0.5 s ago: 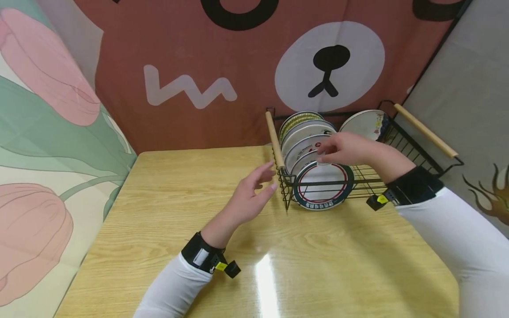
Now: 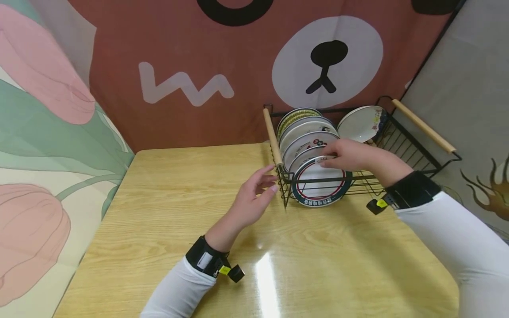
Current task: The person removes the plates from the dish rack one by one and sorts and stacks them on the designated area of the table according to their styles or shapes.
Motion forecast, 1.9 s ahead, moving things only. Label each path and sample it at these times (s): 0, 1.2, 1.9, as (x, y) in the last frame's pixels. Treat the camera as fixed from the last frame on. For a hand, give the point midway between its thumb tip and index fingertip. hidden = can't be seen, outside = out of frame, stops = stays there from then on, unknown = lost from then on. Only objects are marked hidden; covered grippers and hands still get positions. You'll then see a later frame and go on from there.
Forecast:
white plate with teal and red rim: (321, 181) (329, 171) (332, 143)
right hand: (323, 164) (337, 152) (347, 120)

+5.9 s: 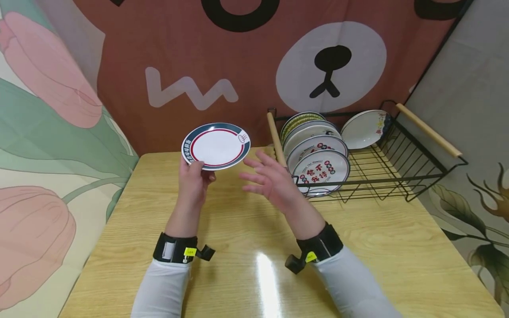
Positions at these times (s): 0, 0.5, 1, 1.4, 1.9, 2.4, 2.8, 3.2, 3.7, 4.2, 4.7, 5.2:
white plate with teal and red rim: (216, 147) (207, 155) (200, 165) (197, 171) (196, 173) stops
left hand: (198, 152) (193, 160) (187, 171) (184, 175) (180, 179) (175, 185) (174, 186) (174, 186) (170, 165) (186, 149) (205, 150) (241, 162)
right hand: (258, 159) (251, 171) (249, 177) (248, 180) (248, 181) (247, 182) (247, 182) (247, 182) (240, 181) (242, 174) (272, 146) (297, 148)

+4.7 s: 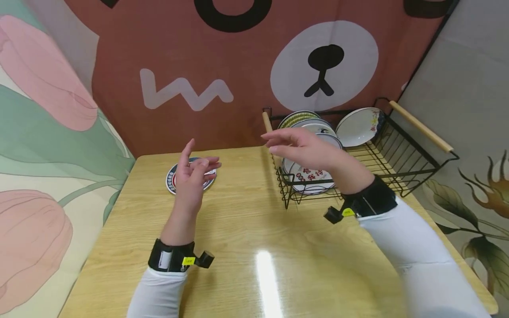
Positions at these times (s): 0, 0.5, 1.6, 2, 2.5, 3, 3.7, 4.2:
small white plate with red Chinese characters: (314, 174) (314, 174) (314, 174) (314, 174) (314, 174) (316, 170) (317, 160) (322, 137)
left hand: (202, 150) (238, 161) (260, 174) (261, 175) (264, 178) (269, 182) (265, 177) (254, 170)
right hand: (268, 145) (293, 147) (316, 151) (319, 150) (320, 150) (321, 155) (326, 144) (332, 116)

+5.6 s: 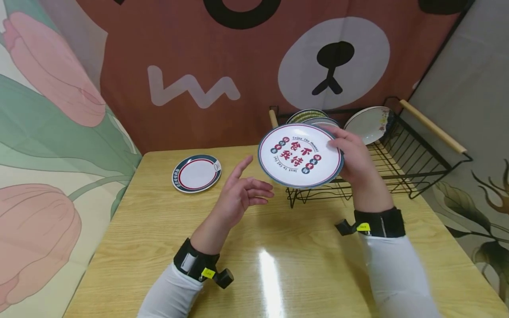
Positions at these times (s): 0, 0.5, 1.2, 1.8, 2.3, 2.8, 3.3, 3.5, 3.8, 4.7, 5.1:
small white plate with red Chinese characters: (301, 155) (284, 162) (273, 163) (266, 161) (247, 153) (221, 147) (204, 149) (200, 152) (196, 160) (195, 168) (195, 170)
left hand: (254, 166) (252, 162) (248, 163) (242, 161) (225, 154) (202, 151) (189, 156) (185, 159) (181, 168) (181, 175) (180, 177)
right hand: (326, 130) (313, 142) (305, 147) (301, 149) (286, 158) (260, 168) (256, 173) (255, 175) (255, 178) (252, 185) (252, 186)

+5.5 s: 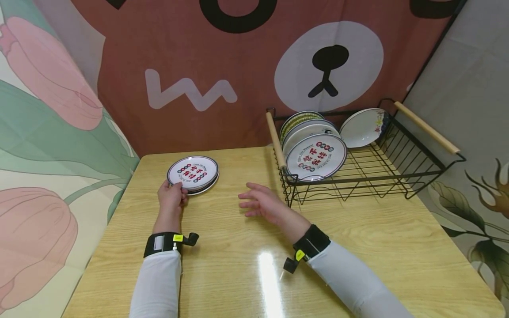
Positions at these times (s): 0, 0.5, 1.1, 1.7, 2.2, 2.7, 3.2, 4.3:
left hand: (178, 180) (178, 182) (180, 187) (176, 182) (179, 157) (197, 149) (226, 157) (262, 179)
right hand: (249, 188) (246, 190) (245, 193) (241, 195) (238, 187) (257, 154) (286, 125) (319, 137)

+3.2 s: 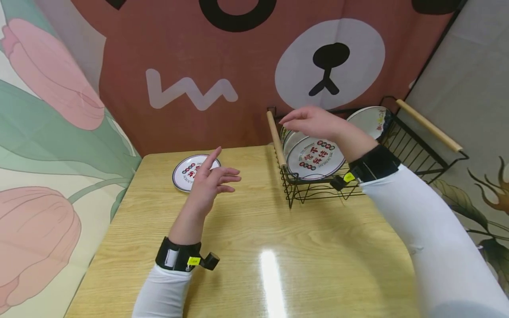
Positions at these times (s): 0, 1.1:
left hand: (226, 156) (263, 178)
right hand: (286, 124) (319, 136)

